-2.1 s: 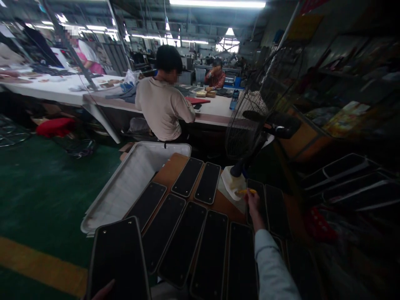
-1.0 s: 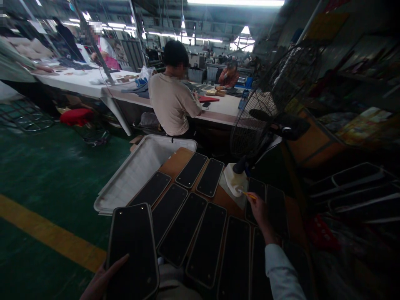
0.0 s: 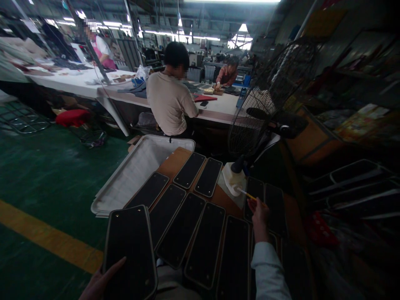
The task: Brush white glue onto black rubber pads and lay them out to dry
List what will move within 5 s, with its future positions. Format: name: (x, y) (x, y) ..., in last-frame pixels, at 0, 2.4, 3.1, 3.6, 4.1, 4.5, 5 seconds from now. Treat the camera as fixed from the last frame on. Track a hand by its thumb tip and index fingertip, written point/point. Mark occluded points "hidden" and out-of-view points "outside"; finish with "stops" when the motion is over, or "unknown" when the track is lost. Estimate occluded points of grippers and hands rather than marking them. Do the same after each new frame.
yellow-handled glue brush: (248, 195) (249, 238) hidden hidden hidden hidden hidden
right hand: (256, 196)/(255, 200) (251, 250)/(248, 237) unknown

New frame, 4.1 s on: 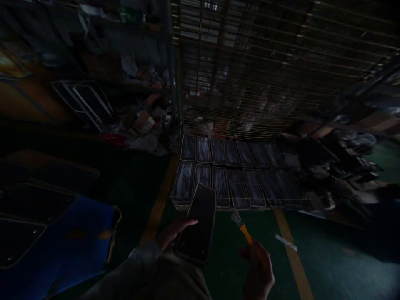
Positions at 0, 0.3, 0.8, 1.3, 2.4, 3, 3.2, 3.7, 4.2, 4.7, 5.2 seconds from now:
yellow-handled glue brush: (246, 232) (256, 206) (272, 188) hidden (261, 169) (269, 196) (271, 197) (256, 178) (257, 175) (264, 204) (266, 205)
black rubber pad: (198, 223) (215, 191) (240, 187) (256, 185) hidden (252, 184) stops
left hand: (199, 221)/(200, 216) (216, 192)/(216, 189) (241, 185)/(238, 186) (259, 186)/(252, 188) unknown
right hand: (252, 248)/(252, 241) (264, 213)/(264, 211) (281, 189)/(277, 190) unknown

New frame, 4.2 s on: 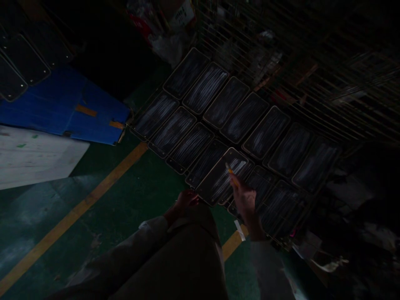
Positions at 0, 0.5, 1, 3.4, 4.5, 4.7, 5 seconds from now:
yellow-handled glue brush: (231, 172) (204, 205) (204, 208) (319, 245) (299, 250) (307, 256) (291, 233)
black rubber pad: (223, 176) (222, 174) (220, 175) (305, 254) (296, 246) stops
left hand: (200, 193)/(197, 196) (200, 194)/(197, 195) (200, 194)/(197, 196) (256, 239)/(254, 236) (252, 238)/(252, 231) (253, 238)/(253, 234) (255, 240)/(253, 235)
right hand: (232, 182)/(229, 176) (208, 211)/(201, 205) (209, 217)/(203, 210) (322, 262)/(315, 249) (303, 264)/(294, 252) (312, 268)/(302, 255) (293, 251)/(285, 239)

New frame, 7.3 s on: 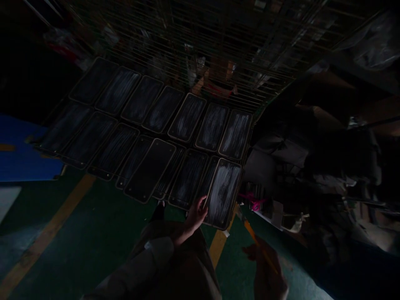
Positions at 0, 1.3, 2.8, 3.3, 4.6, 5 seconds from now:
yellow-handled glue brush: (252, 234) (147, 173) (152, 157) (133, 177) (145, 148) (119, 201)
black rubber pad: (151, 170) hidden (141, 166) stops
right hand: (258, 250)/(256, 240) (148, 179)/(148, 174) (151, 165)/(150, 161) (131, 184)/(130, 180) (143, 154)/(146, 152) (123, 202)/(118, 200)

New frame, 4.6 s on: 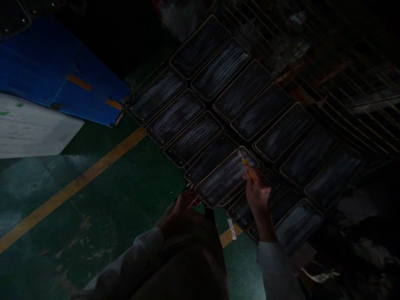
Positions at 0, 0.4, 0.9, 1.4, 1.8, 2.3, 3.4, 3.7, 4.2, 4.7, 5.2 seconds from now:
yellow-handled glue brush: (248, 167) (209, 214) (236, 233) (338, 293) outside outside (263, 190) (247, 180) (227, 214) (235, 180) (223, 197)
black rubber pad: (226, 176) (229, 176) (233, 181) (265, 209) (299, 230) (268, 213) (270, 208) stops
black rubber pad: hidden hidden hidden (213, 170) (213, 170) (213, 170) (220, 173) (222, 174) stops
left hand: (200, 194)/(198, 195) (201, 195)/(199, 193) (206, 200)/(203, 194) (250, 236)/(247, 218) (288, 260)/(282, 237) (252, 239)/(244, 220) (206, 202)/(204, 203) (207, 199)/(204, 200) (207, 200)/(204, 200) (204, 198)/(202, 201) (203, 198)/(202, 200)
right hand: (246, 174)/(243, 168) (214, 218)/(207, 211) (235, 234)/(228, 225) outside/(336, 294) outside outside (263, 200)/(258, 189) (247, 189)/(243, 181) (229, 223)/(222, 214) (234, 192)/(229, 184) (231, 202)/(224, 198)

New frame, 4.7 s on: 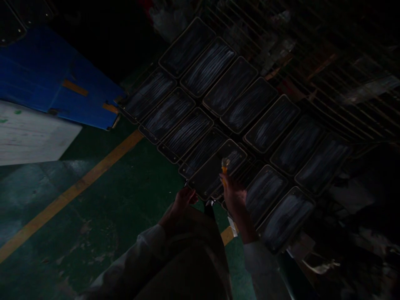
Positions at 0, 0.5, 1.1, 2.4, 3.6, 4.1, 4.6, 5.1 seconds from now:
yellow-handled glue brush: (225, 171) (213, 187) (216, 172) (219, 186) (267, 239) (285, 252) (322, 235) (310, 223)
black rubber pad: (217, 170) (217, 171) (218, 168) (218, 169) (224, 180) (236, 181) stops
left hand: (197, 189)/(195, 194) (195, 190)/(195, 193) (193, 186)/(193, 191) (193, 186)/(195, 186) (204, 206)/(200, 195) (219, 206)/(212, 193) (240, 234)/(238, 234) (264, 244)/(264, 248)
right hand: (224, 182)/(219, 175) (220, 190)/(215, 188) (215, 180)/(210, 174) (217, 195)/(211, 188) (271, 251)/(266, 240) (290, 270)/(283, 257) (324, 251)/(317, 238) (310, 236)/(303, 225)

